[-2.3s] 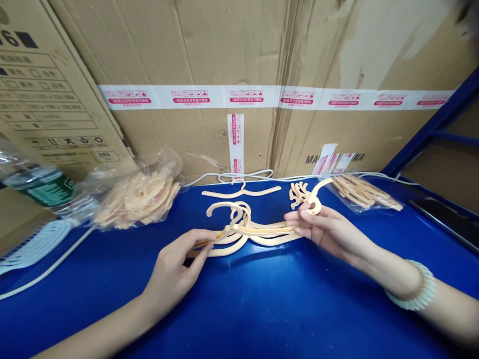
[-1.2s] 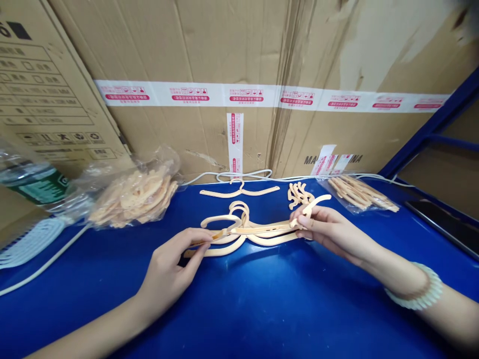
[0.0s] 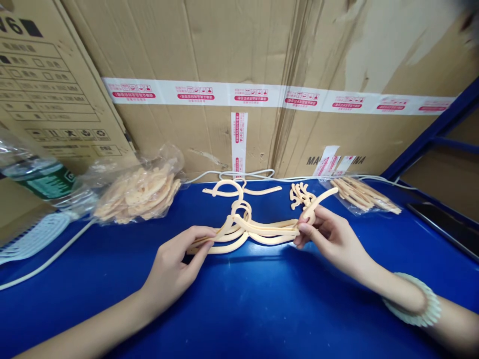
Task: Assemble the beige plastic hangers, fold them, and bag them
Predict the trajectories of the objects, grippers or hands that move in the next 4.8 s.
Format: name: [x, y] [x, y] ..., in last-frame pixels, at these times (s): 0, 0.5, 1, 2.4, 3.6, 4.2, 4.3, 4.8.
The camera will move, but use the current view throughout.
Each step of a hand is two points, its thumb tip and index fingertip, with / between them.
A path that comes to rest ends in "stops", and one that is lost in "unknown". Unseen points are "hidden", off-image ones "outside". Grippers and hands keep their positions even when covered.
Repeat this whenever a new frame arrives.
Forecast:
beige plastic hanger: [237, 222] [237, 219] [241, 224] [247, 243] [247, 242] [245, 234] stops
curved beige hanger end piece: [314, 204] [311, 200] [317, 210] [317, 241] [322, 242] [314, 232] [314, 232] [320, 232]
left hand: [210, 242]/[216, 238] [211, 243]/[217, 239] [213, 245]/[217, 242] [218, 271]/[229, 275] [219, 267]/[229, 270] [214, 254]/[224, 251] [215, 256]/[226, 249] [211, 255]/[222, 230]
right hand: [295, 223]/[302, 228] [295, 218]/[293, 219] [316, 203]/[312, 207] [318, 245]/[314, 237] [324, 247]/[334, 242] [314, 234]/[327, 233] [315, 234]/[326, 231] [316, 209]/[316, 211]

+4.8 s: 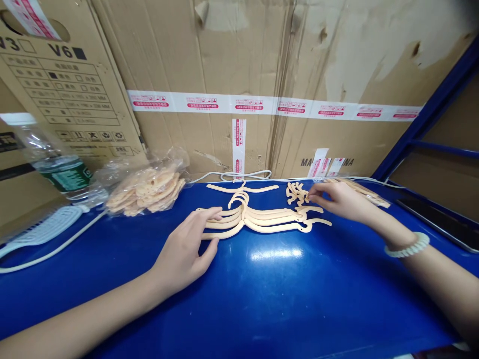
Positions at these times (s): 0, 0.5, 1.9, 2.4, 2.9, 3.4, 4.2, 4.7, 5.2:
beige plastic hanger: [243, 188] [243, 188] [243, 189] [244, 187] [242, 193] [237, 198] [243, 214] stops
curved beige hanger end piece: hidden hidden hidden [311, 185] [326, 181] [328, 174] [309, 183] [316, 194] [304, 195]
left hand: [214, 235]/[223, 212] [208, 233]/[218, 208] [223, 192]/[225, 187] [231, 188]/[230, 189] [222, 207]/[220, 207] [214, 217]/[219, 214] [217, 223]/[225, 220] stops
right hand: [309, 198]/[309, 202] [310, 190]/[308, 193] [303, 199]/[293, 200] [313, 184]/[306, 186] [317, 182]/[310, 182] [329, 173]/[324, 173] [295, 202]/[295, 200] [296, 203]/[296, 198] [291, 205]/[295, 207]

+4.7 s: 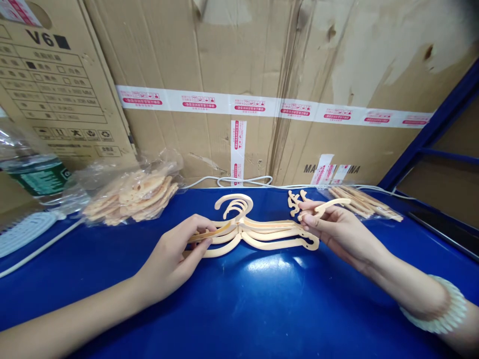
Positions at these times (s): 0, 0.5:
curved beige hanger end piece: [326, 207] [312, 208]
right hand: [302, 217]/[301, 210] [297, 219]/[300, 221]

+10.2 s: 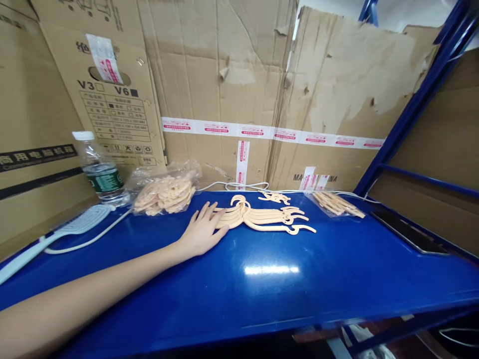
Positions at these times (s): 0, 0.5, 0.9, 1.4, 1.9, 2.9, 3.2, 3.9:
curved beige hanger end piece: hidden hidden hidden hidden [269, 192] [242, 202] [231, 219] [206, 200]
left hand: [226, 226]/[224, 211] [225, 228]/[225, 210] [222, 228]/[226, 210] [216, 217]/[225, 206] [221, 221]/[234, 208] [243, 228]/[242, 222] [242, 218]/[240, 232] [221, 202]/[214, 211]

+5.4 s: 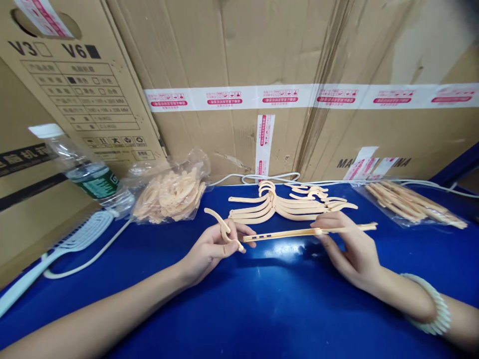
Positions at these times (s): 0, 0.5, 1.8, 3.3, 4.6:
beige plastic hanger: [316, 231] [315, 239] [324, 213] [288, 240] [288, 239]
curved beige hanger end piece: [367, 227] [363, 240] [413, 254] [375, 247] [374, 246]
curved beige hanger end piece: [224, 227] [224, 226] [219, 241] [208, 261] [211, 257]
left hand: [245, 245]/[239, 245] [244, 244]/[238, 246] [267, 277]/[263, 285] [269, 328]/[280, 294] [271, 336]/[296, 318]
right hand: [319, 233]/[312, 232] [322, 240]/[311, 239] [325, 226]/[326, 219] [353, 249]/[352, 254] [371, 241]/[384, 243]

